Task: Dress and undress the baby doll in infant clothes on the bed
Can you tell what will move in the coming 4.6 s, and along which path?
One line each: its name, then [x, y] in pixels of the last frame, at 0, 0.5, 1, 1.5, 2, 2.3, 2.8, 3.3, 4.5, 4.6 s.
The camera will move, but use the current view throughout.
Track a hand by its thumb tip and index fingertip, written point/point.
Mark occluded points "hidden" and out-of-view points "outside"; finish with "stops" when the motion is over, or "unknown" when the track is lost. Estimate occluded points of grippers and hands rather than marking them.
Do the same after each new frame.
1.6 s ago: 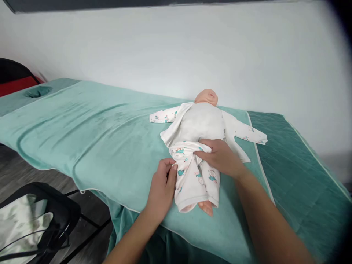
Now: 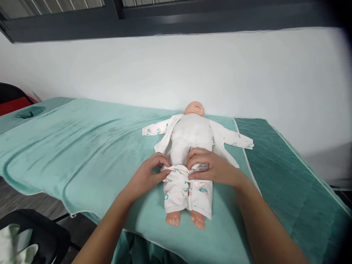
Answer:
white printed baby pants: [188, 189] [188, 185] [188, 173] [186, 172] [185, 173] stops
left hand: [170, 170]/[169, 170] [173, 167]/[173, 168] [174, 138]/[172, 139] [171, 139]/[169, 141] [170, 142]/[171, 143] [170, 142]/[171, 143] [158, 142]/[157, 142] [157, 138]/[154, 144] [169, 144]/[172, 141] [170, 143]/[173, 140]
right hand: [188, 178]/[188, 174] [192, 157]/[193, 159] [203, 148]/[201, 144] [202, 145]/[204, 144] [206, 163]/[210, 159] [205, 163]/[210, 157] [223, 141]/[224, 145] [218, 149]/[222, 151] [200, 158]/[204, 157] [197, 160]/[200, 155]

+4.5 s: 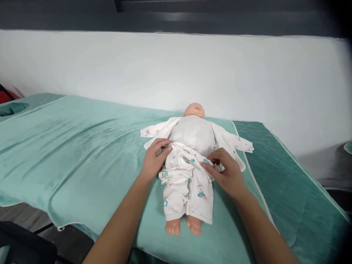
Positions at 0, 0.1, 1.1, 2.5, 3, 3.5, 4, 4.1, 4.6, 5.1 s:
left hand: [171, 148]/[174, 144] [172, 147]/[175, 144] [179, 150]/[179, 149] [176, 138]/[175, 140] [175, 138]/[177, 140] [176, 147]/[175, 145] [173, 136]/[171, 137] [175, 138]/[173, 138] [179, 144]/[182, 137] [178, 142]/[181, 138]
right hand: [205, 163]/[208, 162] [202, 165]/[205, 160] [198, 167]/[200, 165] [212, 148]/[214, 152] [211, 141]/[211, 143] [210, 152]/[212, 146] [212, 148]/[212, 144] [210, 150]/[211, 144] [211, 149]/[209, 143] [210, 149]/[208, 145]

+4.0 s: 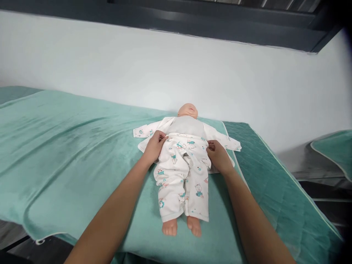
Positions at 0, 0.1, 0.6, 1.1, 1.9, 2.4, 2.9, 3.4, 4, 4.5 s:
left hand: [168, 136]/[166, 138] [169, 138]/[167, 139] [174, 145]/[177, 138] [173, 142]/[175, 139] [173, 145]/[177, 137] [170, 146]/[174, 142] [170, 137]/[173, 135] [175, 139]/[180, 136] [178, 139]/[176, 139] [173, 121]/[172, 124]
right hand: [205, 148]/[205, 144] [203, 150]/[204, 144] [205, 149]/[202, 143] [203, 149]/[201, 145] [203, 147]/[199, 141] [207, 148]/[200, 144] [208, 142]/[205, 140] [202, 142]/[201, 140] [199, 140]/[204, 147] [202, 124]/[206, 135]

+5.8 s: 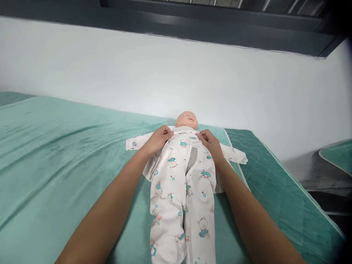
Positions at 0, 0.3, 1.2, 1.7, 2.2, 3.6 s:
white printed baby pants: [183, 192] [184, 191] [184, 187] [182, 186] [183, 188] [189, 187]
left hand: [173, 132]/[170, 136] [173, 128]/[170, 132] [174, 127]/[174, 126] [170, 137]/[176, 130] [156, 145]/[162, 137] [171, 148]/[171, 147]
right hand: [197, 133]/[199, 138] [197, 132]/[197, 137] [197, 130]/[198, 135] [203, 141]/[197, 135] [207, 152]/[204, 152] [201, 160]/[199, 151]

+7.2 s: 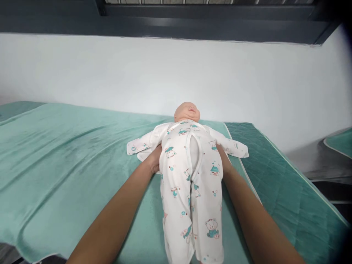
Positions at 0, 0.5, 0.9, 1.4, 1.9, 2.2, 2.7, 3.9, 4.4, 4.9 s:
white printed baby pants: [191, 188] [190, 188] [190, 187] [189, 181] [190, 181] [190, 181] [187, 181] [188, 184] [189, 179] [186, 180]
right hand: [201, 146]/[198, 146] [201, 147]/[198, 145] [201, 146]/[198, 144] [209, 138]/[199, 137] unknown

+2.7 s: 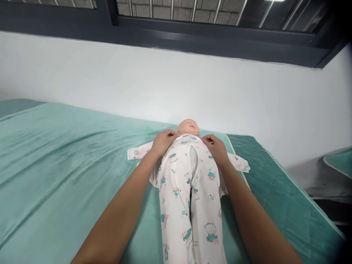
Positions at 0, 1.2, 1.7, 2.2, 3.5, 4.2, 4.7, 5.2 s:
white printed baby pants: [190, 197] [191, 201] [194, 198] [191, 199] [192, 188] [192, 199] [189, 191] [189, 191]
left hand: [179, 135]/[178, 137] [172, 140]/[179, 137] [161, 200]/[167, 187] outside outside outside [158, 195]/[167, 185] [175, 187]/[179, 174]
right hand: [202, 139]/[203, 141] [207, 142]/[203, 141] [225, 227]/[225, 206] outside/[193, 261] outside outside [223, 219]/[211, 209] [210, 197]/[203, 195]

